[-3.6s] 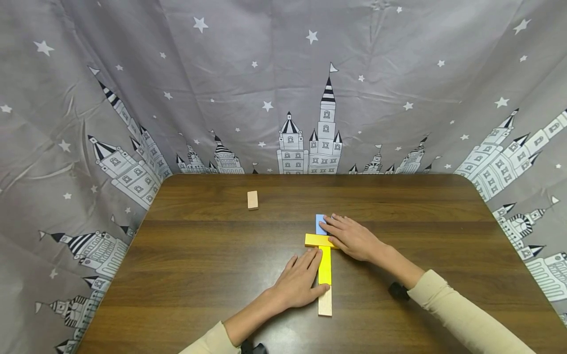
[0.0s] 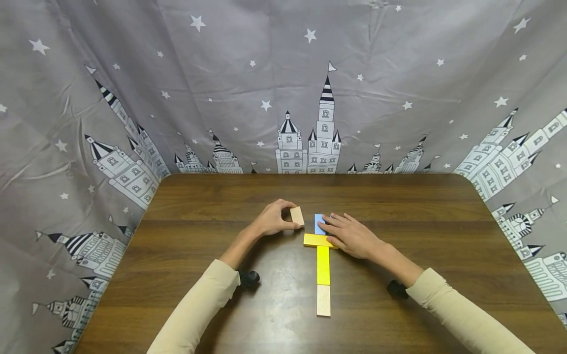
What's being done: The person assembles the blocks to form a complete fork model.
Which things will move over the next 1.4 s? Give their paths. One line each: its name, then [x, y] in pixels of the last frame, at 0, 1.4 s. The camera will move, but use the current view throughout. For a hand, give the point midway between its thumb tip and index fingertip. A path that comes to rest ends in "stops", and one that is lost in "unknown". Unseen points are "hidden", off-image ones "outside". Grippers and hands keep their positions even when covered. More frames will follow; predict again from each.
small plain wooden block: [297, 216] [307, 223]

